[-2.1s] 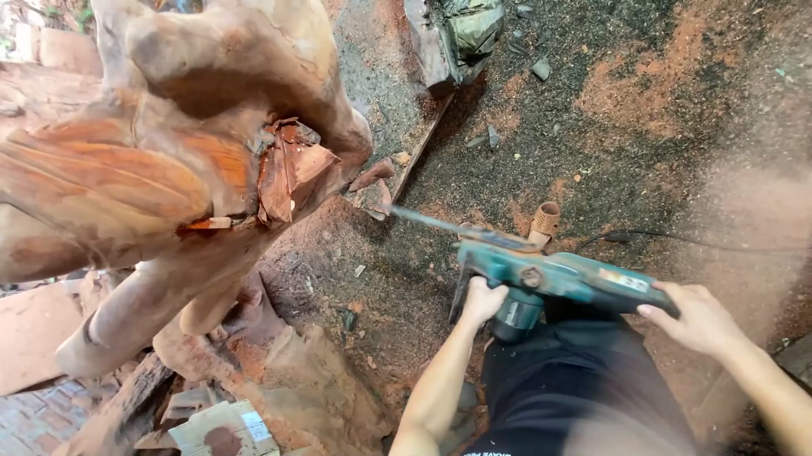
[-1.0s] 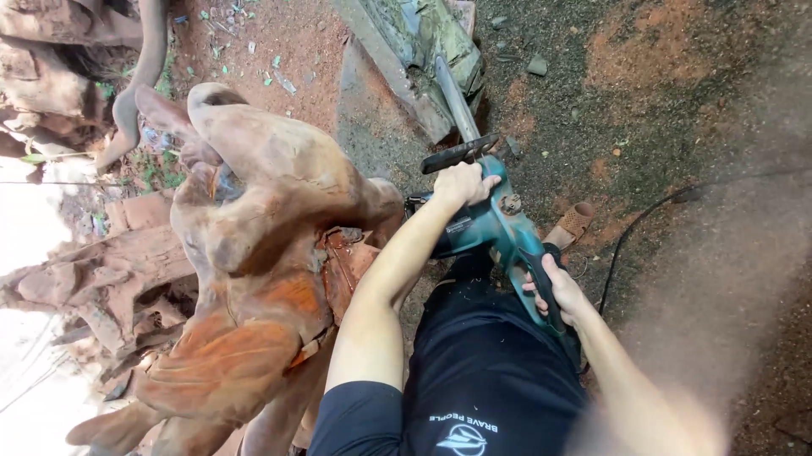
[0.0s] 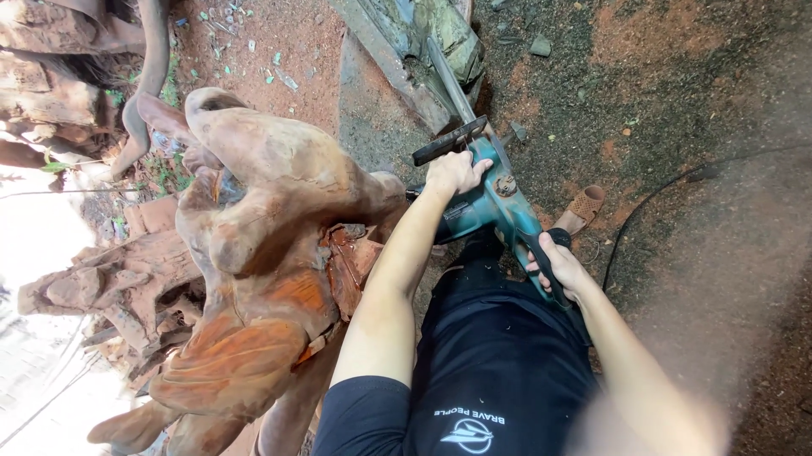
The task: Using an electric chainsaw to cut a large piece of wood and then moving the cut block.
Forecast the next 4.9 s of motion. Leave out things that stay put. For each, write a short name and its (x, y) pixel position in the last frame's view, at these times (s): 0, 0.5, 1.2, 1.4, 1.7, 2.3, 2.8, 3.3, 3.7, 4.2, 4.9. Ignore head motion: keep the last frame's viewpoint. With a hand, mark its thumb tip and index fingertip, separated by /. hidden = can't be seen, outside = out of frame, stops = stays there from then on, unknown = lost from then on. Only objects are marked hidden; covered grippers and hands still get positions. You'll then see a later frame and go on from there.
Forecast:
teal electric chainsaw: (495, 193) (495, 196) (494, 199) (493, 199) (492, 199) (500, 208) (525, 205) (537, 188) (531, 184) (527, 187) (526, 191)
left hand: (489, 159)/(470, 164) (489, 164)/(470, 169) (487, 169)/(468, 174) (486, 170)/(468, 174) (486, 171)/(468, 175) (495, 179)/(473, 182) (521, 178)/(496, 182) (532, 160)/(504, 167) (525, 155)/(500, 162) (521, 160)/(497, 168) (521, 166)/(496, 173)
right hand: (544, 229)/(529, 258) (543, 233)/(529, 261) (540, 235)/(527, 263) (539, 236)/(526, 264) (538, 236)/(526, 263) (547, 247)/(534, 274) (576, 236)/(562, 270) (593, 214)/(579, 244) (586, 209)/(572, 238) (582, 214)/(570, 242) (580, 219)/(569, 248)

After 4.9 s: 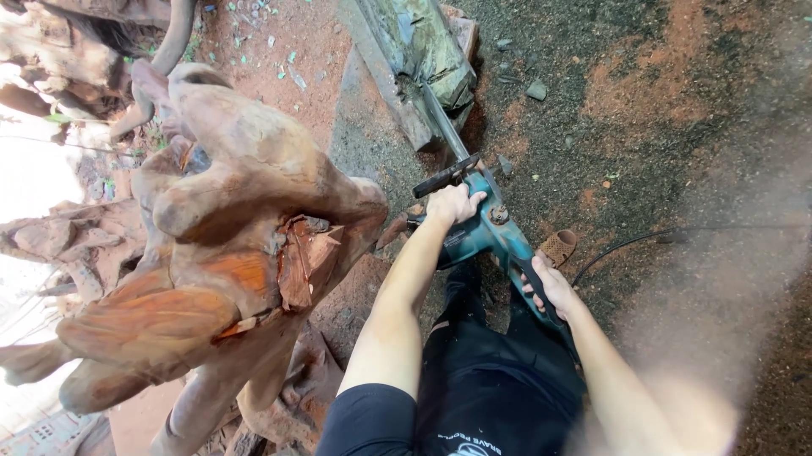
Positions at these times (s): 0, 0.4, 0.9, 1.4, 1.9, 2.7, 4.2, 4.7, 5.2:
teal electric chainsaw: (488, 220) (489, 227) (473, 215) (474, 224) (473, 225) (463, 218) (513, 210) (497, 205) (503, 211)
left hand: (485, 194)/(465, 198) (486, 198)/(464, 201) (469, 187)/(451, 190) (469, 195)/(451, 201) (469, 197)/(450, 201) (463, 189)/(442, 195) (506, 180)/(484, 188) (492, 174)/(472, 182) (496, 179)/(476, 185)
right hand: (534, 256)/(522, 283) (534, 264)/(518, 288) (514, 253)/(504, 277) (516, 262)/(505, 284) (515, 267)/(500, 290) (505, 261)/(492, 286) (568, 238)/(556, 266) (549, 235)/(539, 263) (556, 243)/(544, 277)

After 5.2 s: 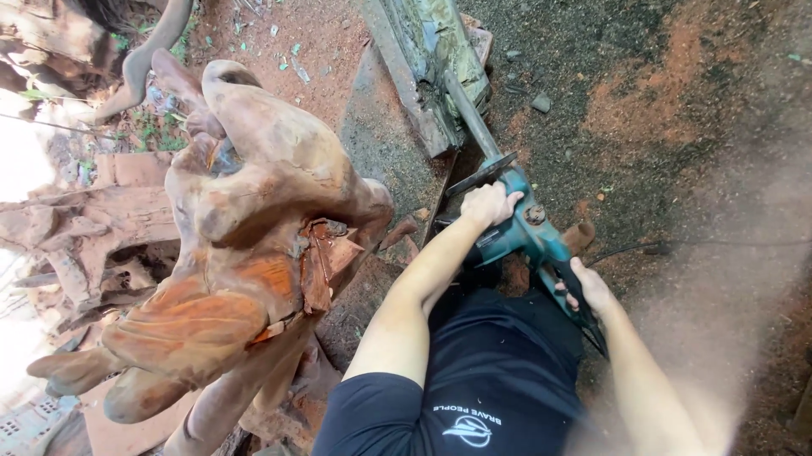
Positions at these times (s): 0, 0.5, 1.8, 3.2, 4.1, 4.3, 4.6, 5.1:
teal electric chainsaw: (523, 222) (540, 212) (536, 214) (532, 219) (528, 226) (527, 227) (525, 226) (514, 227)
left hand: (522, 191)/(498, 195) (545, 182)/(513, 188) (534, 185)/(507, 194) (528, 192)/(504, 199) (510, 204)/(497, 213) (508, 204)/(497, 213) (506, 204)/(496, 212) (500, 207)/(487, 215)
right hand: (572, 254)/(557, 285) (591, 240)/(574, 267) (586, 240)/(577, 270) (582, 247)/(571, 273) (585, 254)/(587, 283) (582, 255)/(586, 283) (579, 255)/(583, 283) (557, 264)/(569, 283)

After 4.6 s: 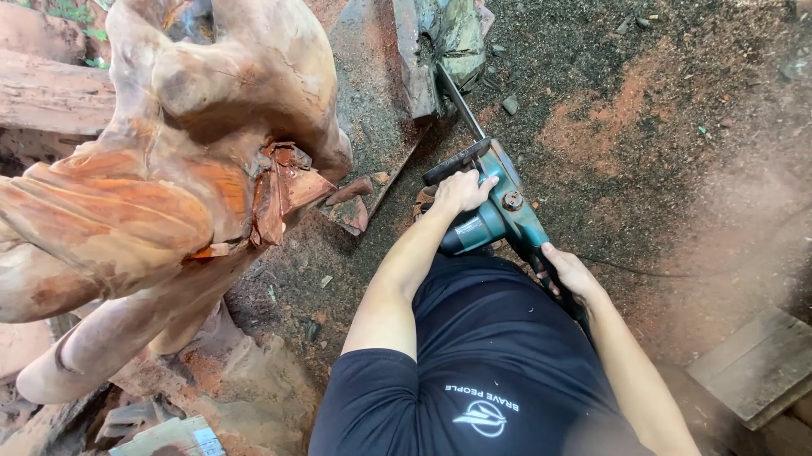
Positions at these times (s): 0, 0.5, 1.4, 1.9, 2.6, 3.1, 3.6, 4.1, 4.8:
teal electric chainsaw: (502, 205) (491, 204) (478, 207) (475, 211) (479, 219) (477, 215) (473, 215) (477, 214) (501, 228)
left hand: (496, 178)/(478, 186) (488, 180)/(467, 187) (473, 183)/(451, 184) (471, 187)/(449, 188) (477, 195)/(454, 197) (476, 191)/(453, 197) (468, 190)/(448, 194) (470, 190)/(451, 194) (500, 201)/(477, 210)
right hand: (544, 242)/(538, 269) (523, 246)/(524, 267) (504, 251)/(504, 272) (500, 253)/(503, 266) (502, 260)/(507, 272) (500, 258)/(504, 271) (494, 257)/(500, 270) (500, 259)/(507, 272) (538, 275)/(535, 298)

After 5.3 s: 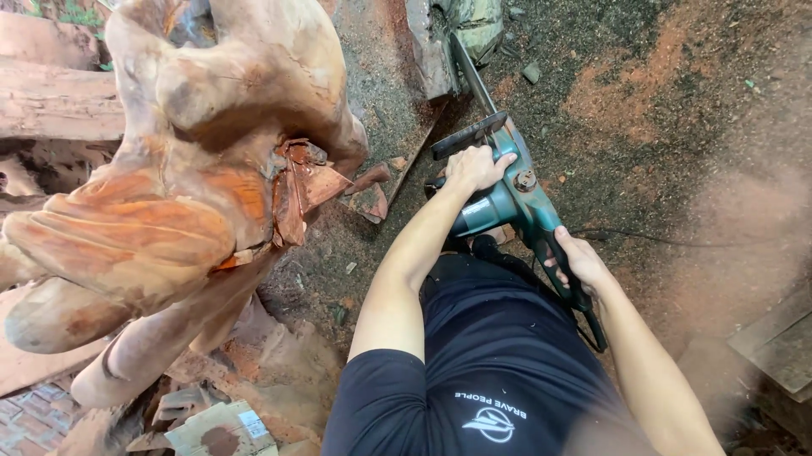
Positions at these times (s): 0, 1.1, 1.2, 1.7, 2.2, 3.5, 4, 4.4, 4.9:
teal electric chainsaw: (514, 186) (500, 197) (500, 197) (504, 198) (491, 186) (494, 184) (479, 192) (482, 196) (486, 200)
left hand: (513, 155)/(489, 163) (501, 168)/(478, 175) (501, 169)/(478, 175) (506, 168)/(480, 174) (497, 153)/(471, 155) (500, 153)/(472, 159) (480, 164)/(457, 173) (481, 169)/(458, 178) (485, 173)/(462, 183)
right hand: (561, 225)/(547, 255) (535, 239)/(530, 259) (535, 240)/(529, 259) (540, 242)/(531, 262) (527, 228)/(512, 256) (526, 230)/(511, 253) (504, 240)/(502, 262) (504, 242)/(502, 269) (508, 247)/(506, 274)

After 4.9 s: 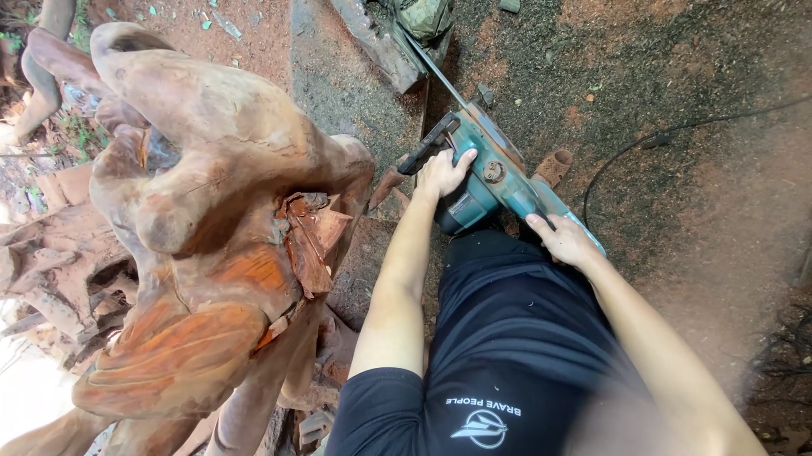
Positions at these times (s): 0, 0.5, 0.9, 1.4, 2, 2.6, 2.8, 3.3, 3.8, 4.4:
teal electric chainsaw: (488, 175) (532, 169) (524, 157) (505, 158) (503, 157) (505, 159) (505, 159) (506, 158) (508, 159) (536, 173)
left hand: (473, 150)/(458, 166) (510, 144)/(496, 161) (503, 136)/(488, 153) (489, 136)/(474, 154) (487, 136)/(472, 154) (489, 137)/(474, 155) (489, 137)/(474, 155) (489, 137)/(474, 156) (491, 137)/(476, 152) (516, 156)/(500, 171)
right hand: (529, 215)/(540, 240) (591, 201)/(605, 212) (582, 188)/(595, 201) (554, 193)/(572, 207) (554, 193)/(568, 205) (553, 193)/(567, 202) (553, 194)/(568, 203) (555, 194)/(568, 204) (555, 194)/(570, 205) (595, 205)/(605, 213)

